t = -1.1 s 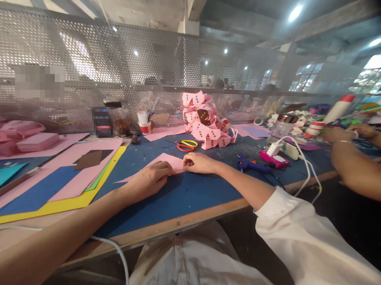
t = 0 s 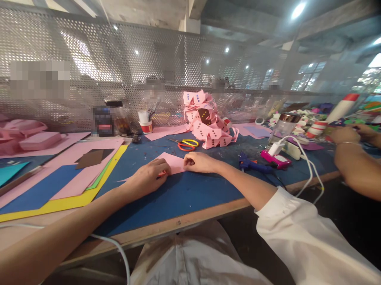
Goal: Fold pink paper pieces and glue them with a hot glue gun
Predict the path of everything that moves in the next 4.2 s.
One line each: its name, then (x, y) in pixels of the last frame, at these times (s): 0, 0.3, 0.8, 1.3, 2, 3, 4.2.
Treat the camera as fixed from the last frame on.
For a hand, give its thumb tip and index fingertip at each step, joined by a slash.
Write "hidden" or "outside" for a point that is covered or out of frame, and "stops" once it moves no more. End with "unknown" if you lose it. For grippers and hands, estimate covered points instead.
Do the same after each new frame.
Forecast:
left hand: (164, 174)/(170, 175) (169, 172)/(168, 174) (167, 172)/(168, 173) (164, 173)/(168, 174) (162, 173)/(166, 175) (156, 175)/(162, 175) (149, 179)/(154, 178)

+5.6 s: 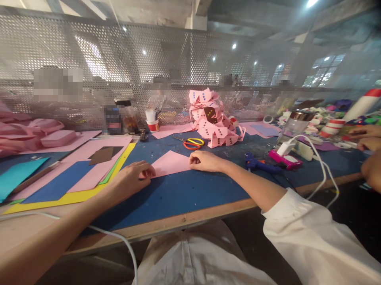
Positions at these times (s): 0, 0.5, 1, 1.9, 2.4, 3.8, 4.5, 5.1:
left hand: (147, 178)/(153, 176) (146, 178)/(148, 178) (142, 178)/(145, 177) (135, 180)/(142, 177) (130, 181)/(143, 178) (151, 173)/(154, 175) (156, 174)/(156, 176) (157, 175)/(155, 176)
right hand: (191, 167)/(191, 165) (191, 167)/(191, 165) (192, 167)/(192, 166) (192, 167)/(192, 166) (192, 167)/(192, 166) (184, 169)/(185, 169) (182, 171)/(185, 170) (183, 168)/(187, 168)

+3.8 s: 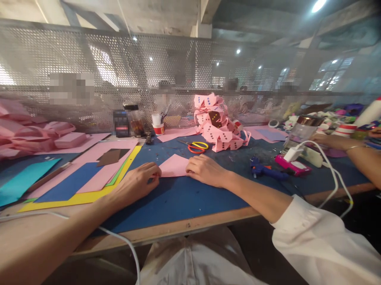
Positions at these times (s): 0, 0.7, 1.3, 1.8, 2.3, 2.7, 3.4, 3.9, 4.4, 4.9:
left hand: (157, 176)/(159, 178) (161, 177)/(161, 179) (162, 178)/(160, 179) (162, 177)/(160, 179) (160, 176)/(159, 178) (159, 177)/(156, 178) (154, 178)/(152, 181) (149, 181)/(146, 182) stops

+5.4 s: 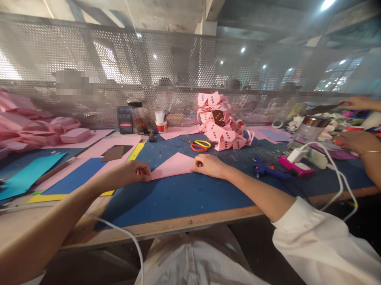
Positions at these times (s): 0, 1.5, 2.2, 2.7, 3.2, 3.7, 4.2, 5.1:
left hand: (151, 178)/(149, 178) (177, 171)/(184, 173) (174, 172)/(189, 173) stops
right hand: (191, 170)/(198, 168) (192, 170)/(197, 168) (197, 169)/(197, 167) (202, 169)/(201, 168) (205, 168)/(204, 168) (209, 167)/(209, 167) (211, 167)/(210, 167) (215, 167)/(215, 167)

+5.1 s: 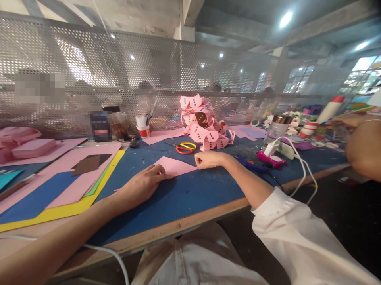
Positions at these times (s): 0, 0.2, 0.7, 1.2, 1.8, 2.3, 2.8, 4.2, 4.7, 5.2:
left hand: (159, 178)/(175, 177) (159, 179)/(176, 177) (158, 179)/(175, 177) (158, 179)/(175, 177) (158, 179)/(174, 177) (169, 175)/(173, 178) (172, 175)/(172, 177) (171, 176)/(172, 176) (165, 177)/(166, 178) (160, 179)/(159, 180)
right hand: (201, 168)/(200, 168) (202, 168)/(202, 167) (188, 162)/(185, 162) (175, 174)/(177, 172) (178, 175)/(177, 172) (191, 171)/(186, 171) (204, 166)/(197, 168) (179, 174)/(180, 171) stops

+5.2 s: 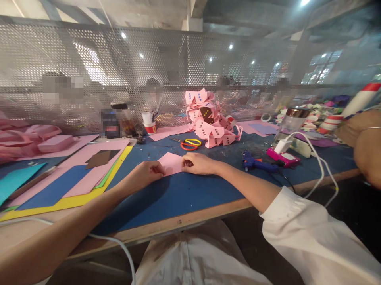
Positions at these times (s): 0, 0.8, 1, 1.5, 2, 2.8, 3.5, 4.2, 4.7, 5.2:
left hand: (164, 175)/(163, 175) (149, 178)/(150, 179) (146, 179)/(147, 180) (138, 181)/(138, 182) (128, 183)/(130, 185) (165, 171)/(166, 173) (162, 172)/(165, 174) (163, 173)/(165, 173) stops

